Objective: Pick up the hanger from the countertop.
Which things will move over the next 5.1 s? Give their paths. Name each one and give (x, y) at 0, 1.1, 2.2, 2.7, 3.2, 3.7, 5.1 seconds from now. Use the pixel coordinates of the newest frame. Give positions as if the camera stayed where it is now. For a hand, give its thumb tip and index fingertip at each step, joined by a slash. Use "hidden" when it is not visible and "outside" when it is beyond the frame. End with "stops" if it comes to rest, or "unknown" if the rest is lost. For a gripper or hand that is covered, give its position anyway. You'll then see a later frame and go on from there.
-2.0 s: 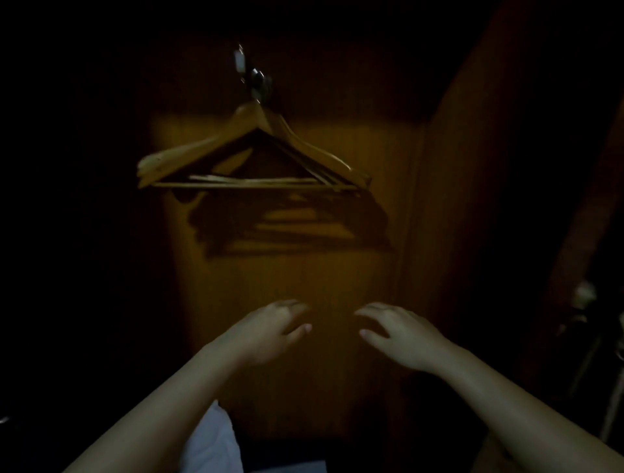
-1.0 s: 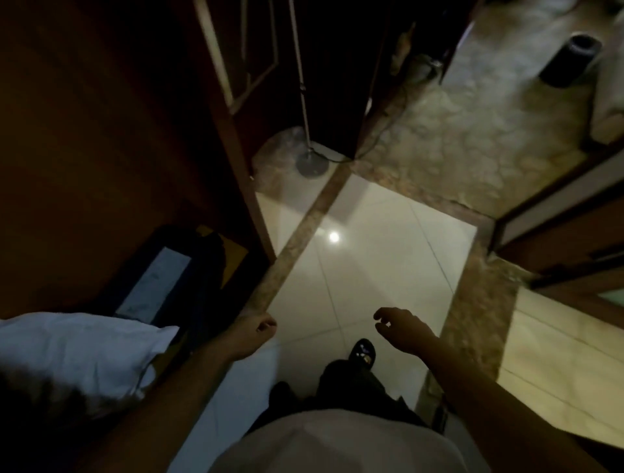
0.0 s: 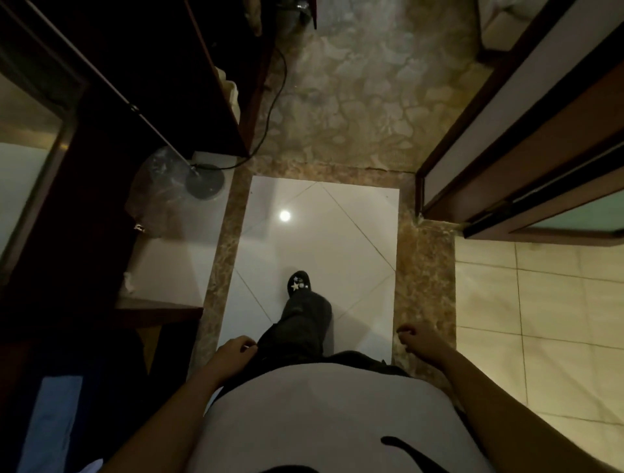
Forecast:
left hand: (255, 345)/(255, 346) (361, 98)/(361, 107) outside outside outside outside outside
right hand: (403, 336)/(401, 337) (449, 91)/(443, 101) outside outside outside outside outside

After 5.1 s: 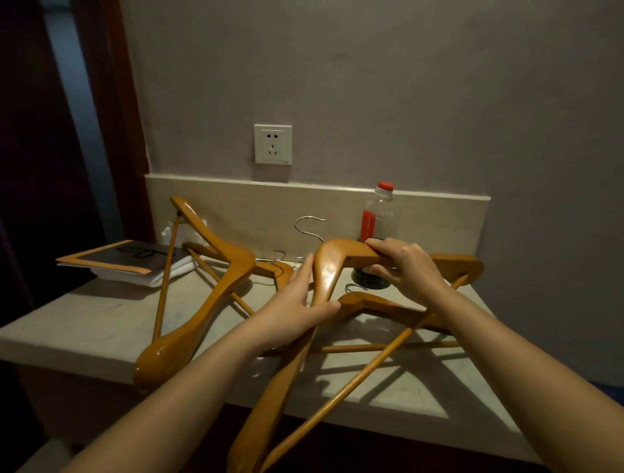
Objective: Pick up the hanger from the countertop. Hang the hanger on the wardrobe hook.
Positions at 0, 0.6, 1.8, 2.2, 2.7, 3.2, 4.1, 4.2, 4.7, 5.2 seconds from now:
wide-shouldered wooden hanger: (331, 278) (195, 269) (154, 264) (168, 285) (174, 320) outside hidden hidden hidden hidden
slim notched wooden hanger: (380, 310) (380, 310) (369, 314) (364, 300) (379, 329) outside outside outside outside outside
left hand: (346, 299)/(318, 244) (209, 304)/(217, 284) (181, 294)/(185, 284) (186, 317)/(194, 300) (199, 369)/(205, 332) outside unknown
right hand: (369, 265)/(363, 237) (261, 240)/(254, 205) (324, 301)/(361, 290) (337, 302)/(357, 302) (358, 326)/(353, 311) outside unknown

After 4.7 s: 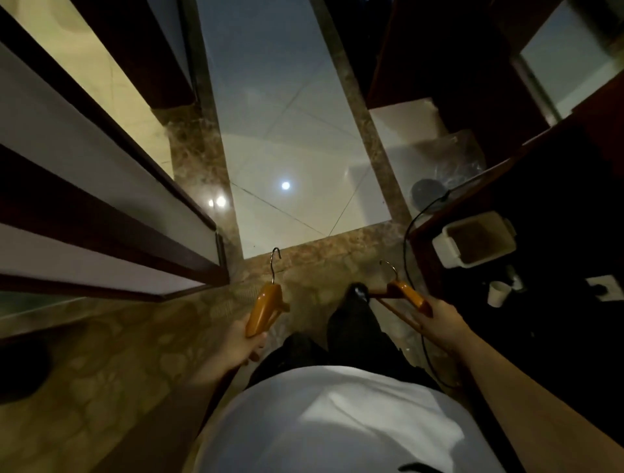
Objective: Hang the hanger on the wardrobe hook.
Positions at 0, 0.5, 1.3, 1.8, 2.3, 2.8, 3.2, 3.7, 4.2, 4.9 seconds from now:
wide-shouldered wooden hanger: (265, 309) (296, 227) (227, 110) (257, 17) outside outside outside outside outside outside
slim notched wooden hanger: (409, 297) (421, 184) (305, 41) outside outside outside outside outside outside outside
left hand: (265, 333)/(268, 326) (301, 246)/(295, 239) (225, 120)/(223, 121) (252, 23)/(253, 25) outside outside outside outside outside outside
right hand: (410, 312)/(411, 305) (415, 207)/(416, 215) (320, 76)/(316, 76) (347, 21)/(348, 28) outside outside outside outside outside outside

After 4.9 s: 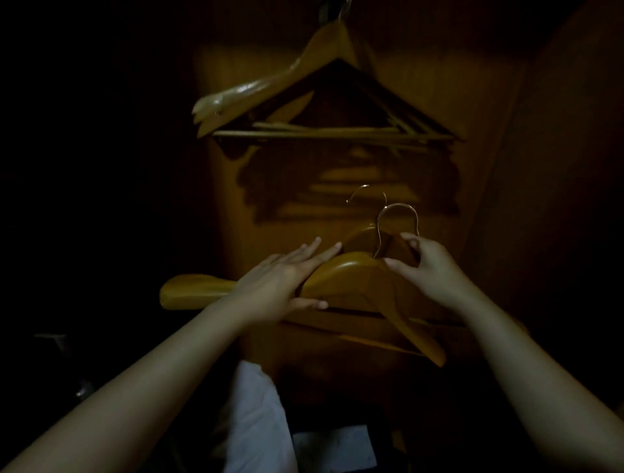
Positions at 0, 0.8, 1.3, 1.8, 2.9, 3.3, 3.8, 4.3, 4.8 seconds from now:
wide-shouldered wooden hanger: (346, 276) (368, 68) (332, 71) (329, 88) (255, 359) (246, 423) (303, 439) (378, 282) (408, 146)
slim notched wooden hanger: (375, 244) outside (357, 10) (358, 23) outside stops
left hand: (331, 307)/(343, 240) (333, 92)/(351, 21) (305, 93)/(306, 41) (307, 112)/(306, 59) outside outside (257, 459)/(262, 452) (325, 298)/(316, 235) (361, 168)/(365, 109)
right hand: (382, 259)/(377, 244) (399, 28)/outside (362, 35)/(358, 1) (361, 53)/(362, 4) (286, 372)/(283, 316) (255, 419)/(278, 390) (285, 390)/(304, 356) (370, 280)/(362, 256) (450, 139)/(423, 134)

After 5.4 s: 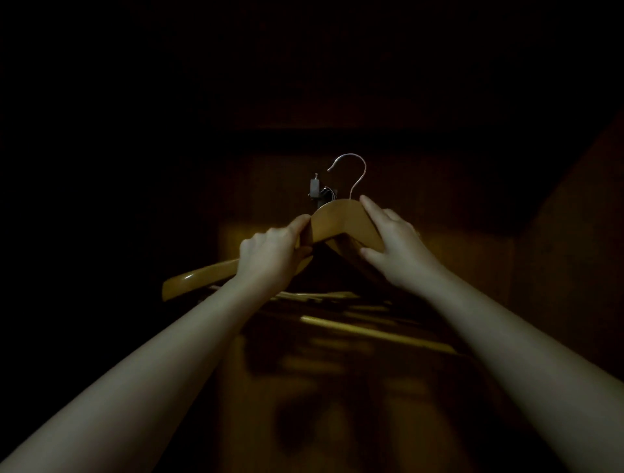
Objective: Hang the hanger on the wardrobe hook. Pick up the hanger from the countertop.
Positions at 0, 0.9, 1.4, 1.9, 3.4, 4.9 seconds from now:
wide-shouldered wooden hanger: (343, 224) (316, 245) (317, 246) (317, 246) hidden hidden
left hand: (306, 237)/(305, 200) (276, 270)/(278, 236) (318, 342)/(313, 296) outside unknown
right hand: (358, 247)/(362, 186) (333, 267)/(334, 221) (345, 329)/(343, 290) outside unknown

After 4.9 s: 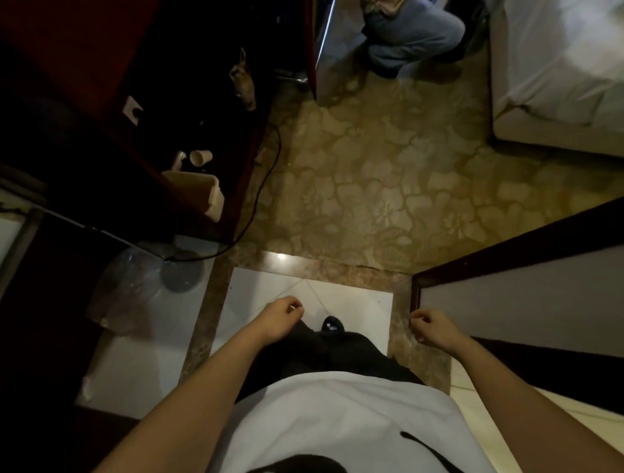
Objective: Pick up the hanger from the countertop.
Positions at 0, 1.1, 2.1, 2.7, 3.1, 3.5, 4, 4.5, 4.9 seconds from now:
left hand: (300, 307)/(302, 308) (278, 116)/(277, 125) outside outside outside outside outside outside outside
right hand: (414, 321)/(407, 322) (341, 86)/(339, 94) outside outside outside outside outside outside outside

